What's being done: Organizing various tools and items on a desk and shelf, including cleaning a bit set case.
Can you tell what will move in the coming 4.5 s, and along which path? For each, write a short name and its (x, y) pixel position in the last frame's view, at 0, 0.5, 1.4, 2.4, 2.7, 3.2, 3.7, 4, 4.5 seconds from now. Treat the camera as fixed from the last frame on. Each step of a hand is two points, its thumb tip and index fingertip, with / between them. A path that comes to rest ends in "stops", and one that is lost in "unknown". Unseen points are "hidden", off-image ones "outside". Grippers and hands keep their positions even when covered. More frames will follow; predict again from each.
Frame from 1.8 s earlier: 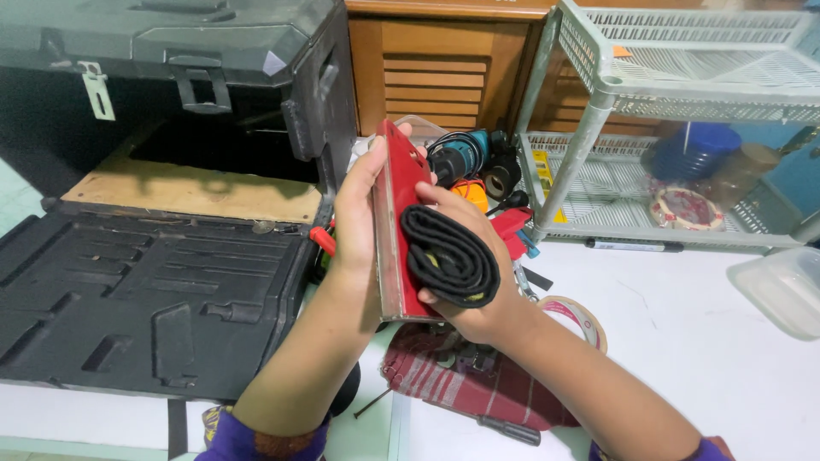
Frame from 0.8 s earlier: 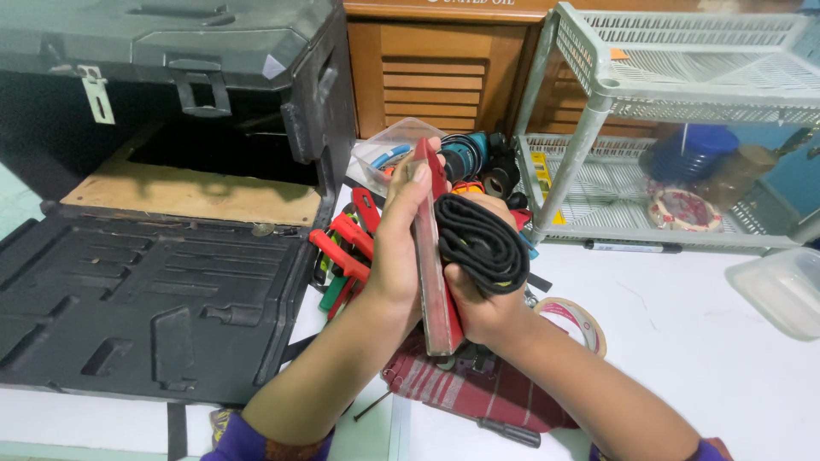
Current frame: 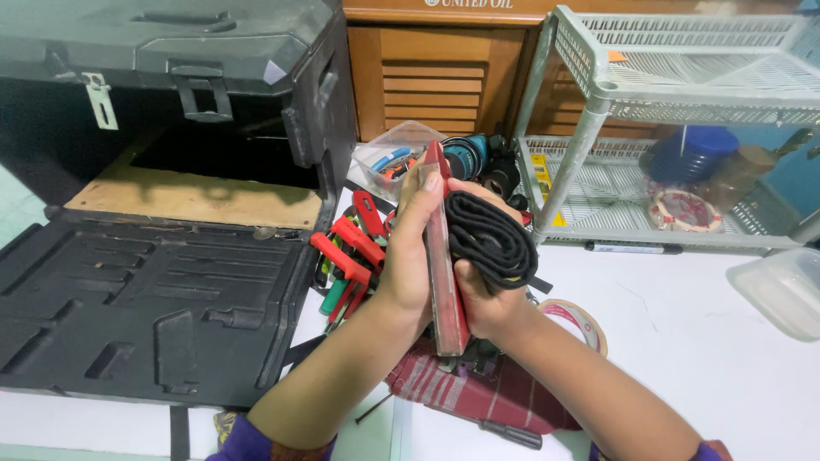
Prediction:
red metal bit set case: (445, 250) (447, 250) (403, 215) (412, 224) stops
rolled black and grey cloth: (491, 239) (495, 236) (437, 317) (468, 288) stops
left hand: (428, 178)/(445, 166) (435, 185)/(458, 182) (370, 143)/(407, 119) (370, 151)/(406, 128) (367, 154)/(403, 131) (370, 158)/(403, 135) stops
right hand: (458, 268)/(471, 195) (461, 262)/(473, 190) (405, 359)/(420, 263) (482, 357)/(442, 253) (486, 346)/(442, 252) (481, 332)/(446, 252) (483, 338)/(447, 254) stops

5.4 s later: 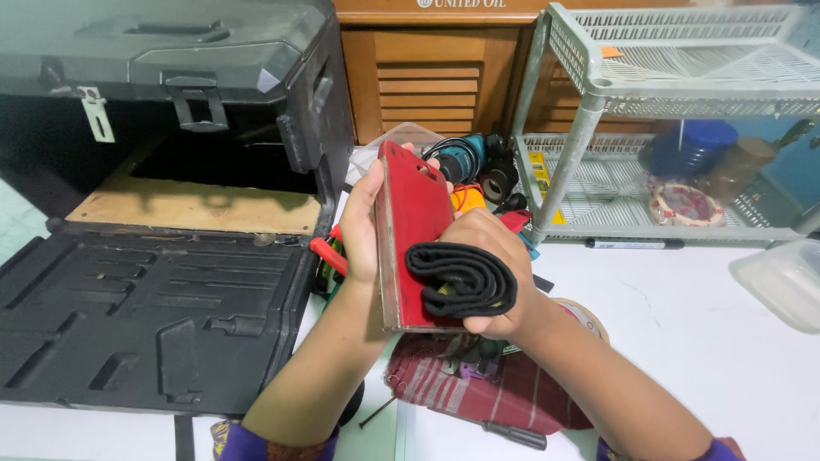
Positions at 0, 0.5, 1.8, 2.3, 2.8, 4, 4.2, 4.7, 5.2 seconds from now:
red metal bit set case: (414, 237) (418, 238) (454, 283) (433, 271) (449, 295) (416, 280) (416, 280) (417, 272) (421, 272)
rolled black and grey cloth: (464, 278) (464, 272) (492, 185) (439, 221) (470, 271) (434, 253) (435, 250) (459, 235) (472, 213)
left hand: (376, 163)/(409, 148) (380, 165)/(413, 153) (442, 192)/(481, 194) (407, 181)/(441, 188) (441, 197)/(472, 209) (391, 184)/(425, 194) (389, 183)/(423, 187) (390, 177)/(427, 172) (395, 180)/(440, 169)
right hand: (470, 328)/(440, 249) (464, 318)/(441, 248) (466, 192)/(496, 164) (459, 234)/(450, 185) (487, 226)/(479, 224) (443, 319)/(431, 208) (454, 326)/(428, 205) (458, 243)/(453, 177) (478, 204)/(494, 151)

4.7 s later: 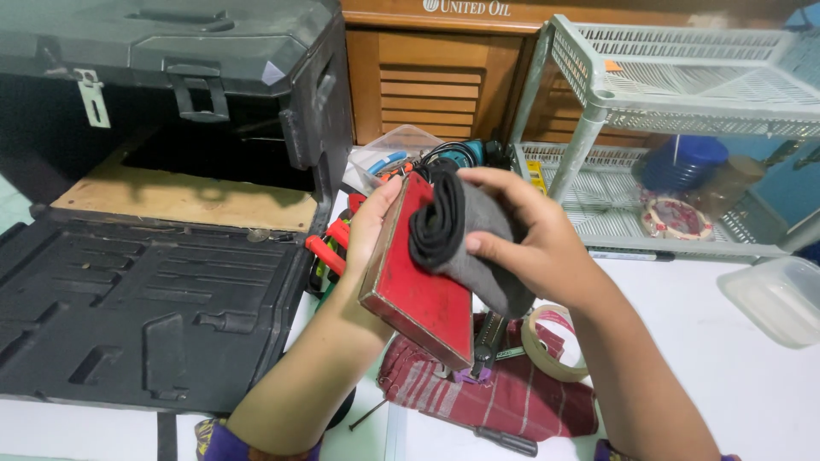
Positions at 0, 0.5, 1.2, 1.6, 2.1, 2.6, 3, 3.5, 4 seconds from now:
red metal bit set case: (420, 273) (426, 273) (426, 278) (429, 276) (432, 278) (435, 280) (419, 266) (404, 256) (417, 251)
rolled black and grey cloth: (466, 237) (480, 215) (486, 223) (473, 223) (480, 231) (478, 235) (444, 209) (437, 243) (446, 235)
left hand: (398, 177)/(435, 173) (403, 180)/(448, 171) (414, 179)/(458, 173) (407, 179)/(447, 174) (416, 180)/(450, 185) (420, 182)/(454, 190) (390, 175)/(424, 173) (376, 167)/(403, 167) (402, 161)/(430, 173)
right hand: (466, 244)/(463, 179) (487, 207)/(505, 155) (496, 184)/(500, 146) (479, 199)/(485, 177) (524, 192)/(495, 178) (502, 182)/(512, 167) (452, 232)/(449, 176) (431, 264)/(439, 200) (437, 250)/(444, 203)

